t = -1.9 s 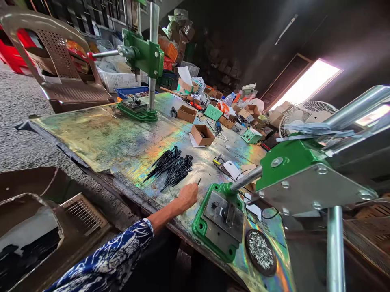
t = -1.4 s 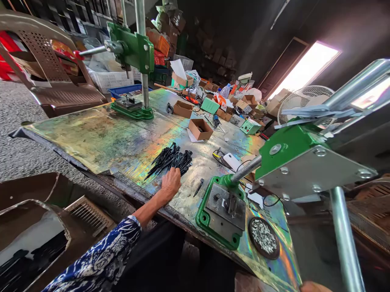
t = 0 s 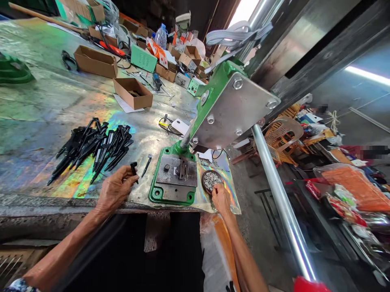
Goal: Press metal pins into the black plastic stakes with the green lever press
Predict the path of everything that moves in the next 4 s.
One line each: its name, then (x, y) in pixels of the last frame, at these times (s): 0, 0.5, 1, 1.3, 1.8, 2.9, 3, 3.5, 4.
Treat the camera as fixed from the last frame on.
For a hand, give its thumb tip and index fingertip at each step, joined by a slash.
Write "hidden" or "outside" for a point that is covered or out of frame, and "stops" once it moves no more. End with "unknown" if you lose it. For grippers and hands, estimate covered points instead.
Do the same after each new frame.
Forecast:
black plastic stake: (134, 171) (135, 175) (159, 178) (162, 182) (153, 184) (156, 182) (157, 180) (172, 164) (177, 160)
small metal pin: hidden hidden (185, 188) (178, 192) (171, 195) (174, 191) (175, 189) hidden hidden
left hand: (137, 176)/(135, 173) (140, 181)/(140, 178) (169, 184)/(168, 184) (173, 189)/(173, 189) (163, 188)/(163, 186) (167, 189)/(167, 186) (169, 187)/(169, 185) (177, 168)/(178, 171) (179, 164)/(180, 164)
right hand: (211, 187)/(212, 187) (213, 185)/(214, 186) (191, 193)/(188, 197) (179, 198)/(176, 204) (178, 193)/(177, 196) (178, 197)/(177, 189) (178, 195)/(179, 187) (183, 180)/(185, 177) (242, 208)/(240, 200)

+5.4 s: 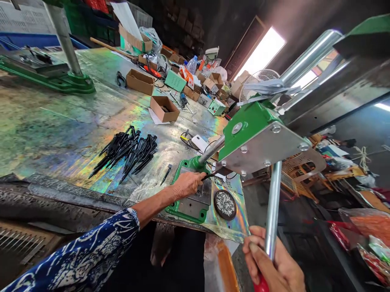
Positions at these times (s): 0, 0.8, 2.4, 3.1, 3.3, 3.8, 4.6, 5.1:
black plastic stake: (208, 175) (210, 177) (163, 167) (162, 175) stops
black plastic stake: hidden hidden hidden hidden hidden (158, 175) (165, 182) (188, 196)
steel press lever with red grip: (272, 215) (262, 199) hidden (316, 243) stops
left hand: (197, 185)/(204, 181) (202, 184)/(203, 182) (161, 179)/(160, 176) (139, 170)/(142, 167) (140, 170)/(143, 167) (158, 182)/(156, 183) (179, 192)/(174, 189) (201, 203)/(194, 202)
right hand: (252, 240)/(252, 231) (234, 215)/(239, 215) unknown

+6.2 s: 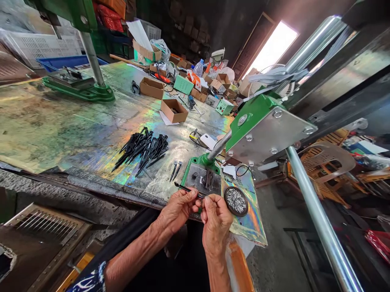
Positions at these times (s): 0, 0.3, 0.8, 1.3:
black plastic stake: (187, 189) (187, 186) (203, 171) (206, 168)
left hand: (199, 191)/(196, 195) (201, 191)/(197, 192) (208, 176)/(207, 177) (209, 173)/(207, 173)
right hand: (208, 197)/(206, 200) (206, 196)/(204, 200) (210, 192)/(210, 185) (275, 229)/(268, 215)

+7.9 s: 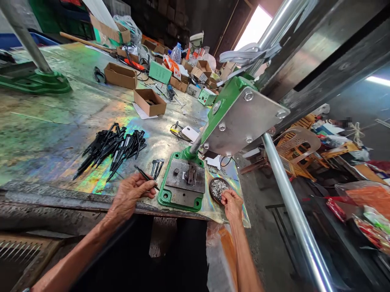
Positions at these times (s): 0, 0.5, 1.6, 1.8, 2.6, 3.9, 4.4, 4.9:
black plastic stake: (146, 177) (166, 192) (161, 195) (166, 187) (186, 163) (190, 163) (194, 165) (199, 164)
steel press lever with red grip: (296, 211) (296, 211) (296, 211) (296, 211) (296, 211) (296, 213) (279, 204) (263, 197)
small metal pin: hidden (185, 203) (178, 203) (181, 194) hidden hidden hidden hidden
left hand: (157, 181)/(153, 181) (178, 195)/(175, 195) (174, 197)/(172, 197) (177, 190)/(176, 189) (188, 169)/(189, 170) (190, 169)/(192, 171) (191, 171)/(193, 171) (192, 173)/(194, 170)
right hand: (224, 187)/(223, 190) (193, 201)/(194, 202) (184, 203)/(183, 209) (183, 196)/(183, 202) (214, 206)/(213, 197) (291, 231)/(285, 223) unknown

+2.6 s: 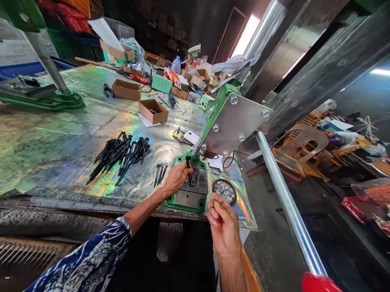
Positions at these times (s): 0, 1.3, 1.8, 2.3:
black plastic stake: (188, 165) (192, 165) (196, 167) (201, 166)
steel press lever with red grip: (289, 204) (291, 204) (274, 196) (258, 190)
right hand: (215, 203)/(215, 195) (289, 223)/(285, 217) unknown

